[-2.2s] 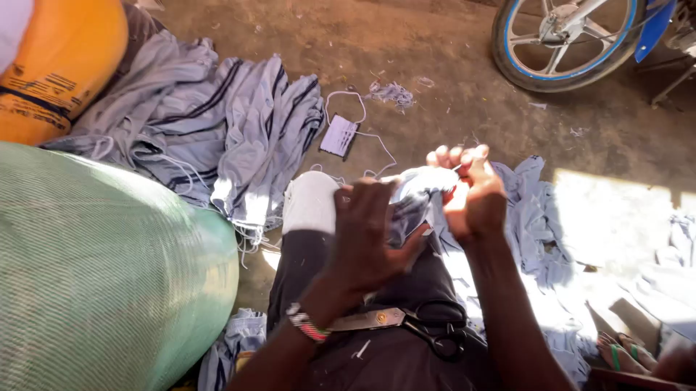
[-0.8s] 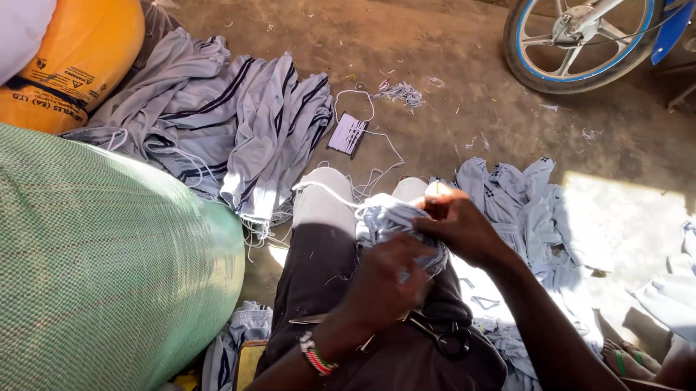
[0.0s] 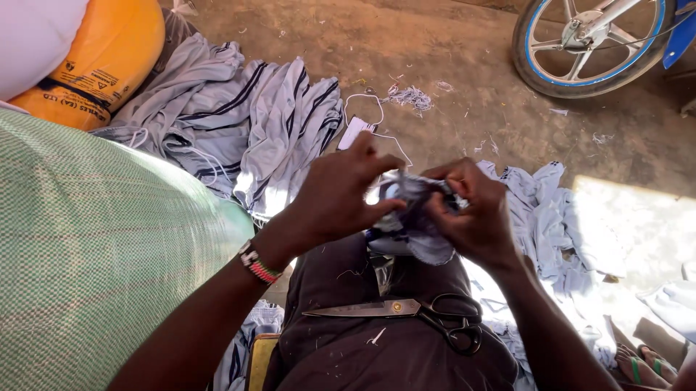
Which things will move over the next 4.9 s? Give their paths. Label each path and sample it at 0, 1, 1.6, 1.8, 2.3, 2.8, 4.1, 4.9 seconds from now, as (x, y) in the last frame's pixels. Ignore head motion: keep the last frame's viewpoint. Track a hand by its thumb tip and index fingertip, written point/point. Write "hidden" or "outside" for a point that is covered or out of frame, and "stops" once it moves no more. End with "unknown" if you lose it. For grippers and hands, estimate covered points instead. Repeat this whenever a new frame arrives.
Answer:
grey striped trousers: (419, 217) (494, 273) (416, 226) (416, 226) (416, 226) (416, 226) (343, 38) (256, 134)
black-handled scissors: (402, 308) (402, 308) (397, 305) (403, 295) (380, 276) (378, 302) (390, 322) (390, 322)
thin threading wire: hidden hidden hidden hidden hidden hidden (431, 198) (405, 171)
white drawstring cord: (400, 150) (400, 150) (345, 221) (321, 230) (277, 256) (306, 263) (397, 183) (362, 201)
left hand: (388, 196)/(389, 170) (425, 239)/(415, 229) (345, 212)/(355, 224) (315, 226)/(324, 233) (289, 254)/(299, 263) (273, 264)/(281, 264) outside (401, 218)/(403, 214)

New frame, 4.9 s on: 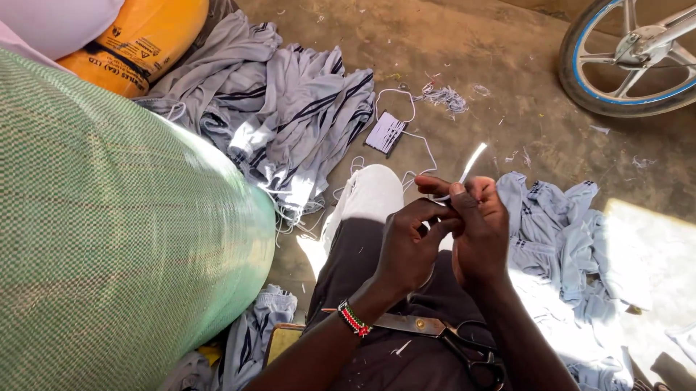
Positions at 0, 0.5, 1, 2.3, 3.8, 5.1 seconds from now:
thin threading wire: (468, 172) (426, 203) (423, 247) (415, 238) (408, 253) hidden
white drawstring cord: (437, 200) (413, 206) (418, 210) (427, 215) (415, 222) (399, 214)
left hand: (454, 219)/(458, 215) (426, 217)/(422, 212) (429, 222)/(424, 220) (432, 222)/(428, 222) (415, 221)/(419, 234) (394, 238)/(396, 231)
right hand: (463, 184)/(475, 200) (424, 204)/(413, 209) (437, 208)/(431, 202) (434, 218)/(427, 217) (422, 225)/(422, 224) (436, 216)/(440, 175)

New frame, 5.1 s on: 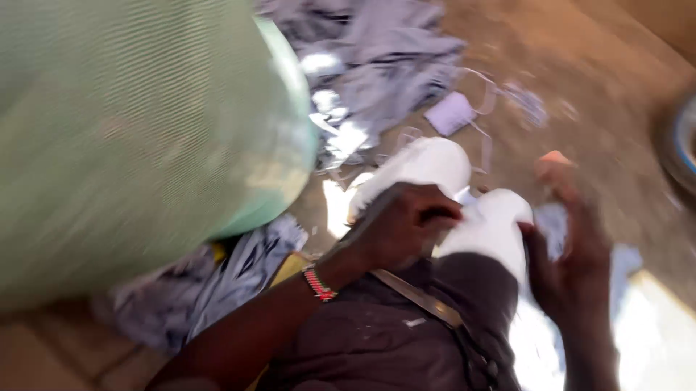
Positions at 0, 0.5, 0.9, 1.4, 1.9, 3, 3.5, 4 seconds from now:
grey striped trousers: hidden (268, 251) (239, 286) (451, 22) (527, 91) (504, 179) (537, 243) (524, 270)
thin threading wire: hidden hidden (506, 173) (563, 110) outside (601, 152) (684, 176) (649, 173)
white drawstring cord: (470, 206) (466, 206) (465, 206) (463, 238) (570, 200) (540, 243) (639, 164) (639, 164)
left hand: (454, 228)/(458, 222) (256, 245)/(239, 252) (232, 287)/(225, 290) outside (391, 128)/(405, 98) (556, 169)/(534, 131) (523, 209)/(592, 196) (532, 251)/(593, 212)

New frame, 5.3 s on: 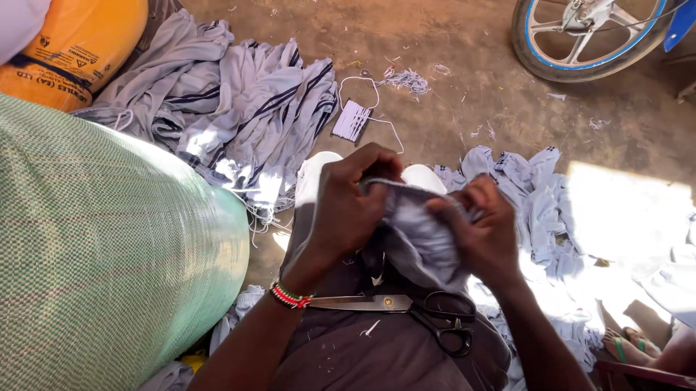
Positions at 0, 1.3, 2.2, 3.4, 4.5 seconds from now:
grey striped trousers: (419, 230) (418, 239) (397, 217) (404, 244) (390, 242)
white drawstring cord: (394, 136) (469, 199) (453, 260) (441, 266) (372, 180)
left hand: (384, 183)/(404, 178) (404, 238)/(425, 199) (369, 205)/(378, 190) (405, 210)/(373, 240) (377, 228)/(375, 225)
right hand: (424, 206)/(458, 210) (447, 209)/(467, 221) (436, 183)/(443, 207) (439, 230)/(440, 239) (406, 223)/(417, 217)

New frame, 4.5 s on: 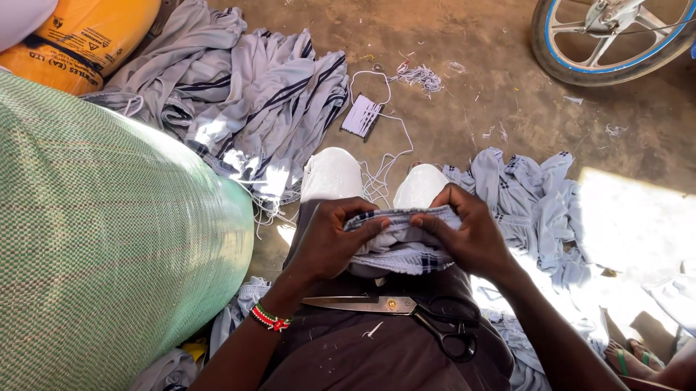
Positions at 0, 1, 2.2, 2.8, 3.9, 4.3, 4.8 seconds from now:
grey striped trousers: (397, 241) (394, 231) (404, 243) (391, 240) (407, 234) (403, 240) (398, 257)
white drawstring cord: (381, 179) (381, 179) (381, 179) (381, 179) (428, 256) (410, 277) (414, 290)
left hand: (385, 228)/(383, 224) (368, 220)/(377, 207) (407, 223)/(378, 250) (378, 219)/(370, 236) (370, 221)/(360, 229) (393, 218)/(386, 216) (398, 223)/(396, 216)
right hand: (414, 223)/(425, 217) (407, 208)/(418, 207) (434, 217)/(436, 222) (423, 215)/(424, 212) (476, 210)/(482, 202) (432, 225)/(432, 211) (401, 224)/(399, 227)

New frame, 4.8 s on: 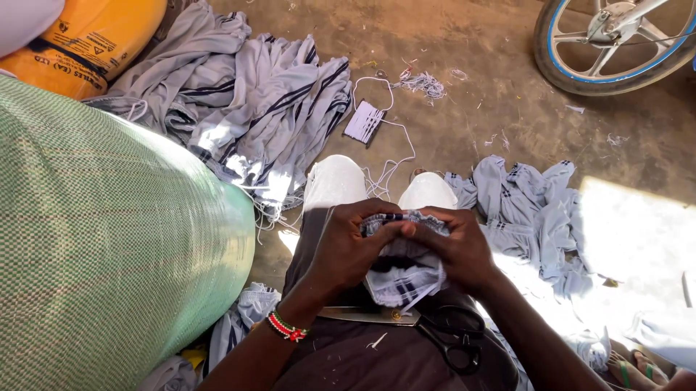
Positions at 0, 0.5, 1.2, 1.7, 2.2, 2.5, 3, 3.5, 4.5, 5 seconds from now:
grey striped trousers: (402, 261) (392, 260) (427, 228) (424, 203) (427, 222) (431, 222) (427, 250) (446, 229) (424, 217) (422, 219)
white drawstring cord: (419, 295) (415, 298) (454, 263) (453, 242) (395, 260) (461, 257) (409, 172) stops
left hand: (403, 227)/(400, 219) (400, 228)/(394, 229) (421, 204)/(418, 223) (382, 192)/(396, 176) (424, 200)/(426, 191) (408, 214)/(417, 210) (435, 228)/(416, 244) (440, 223)/(429, 257) (365, 191)/(377, 179) (408, 201)/(409, 191)
right hand: (406, 228)/(403, 230) (403, 206)/(407, 225) (449, 210)/(452, 192) (449, 181)/(457, 193) (415, 201)/(422, 189) (440, 198)/(445, 208) (475, 222)/(451, 240) (473, 202)/(489, 200) (458, 180)/(469, 189) (459, 193)/(472, 211)

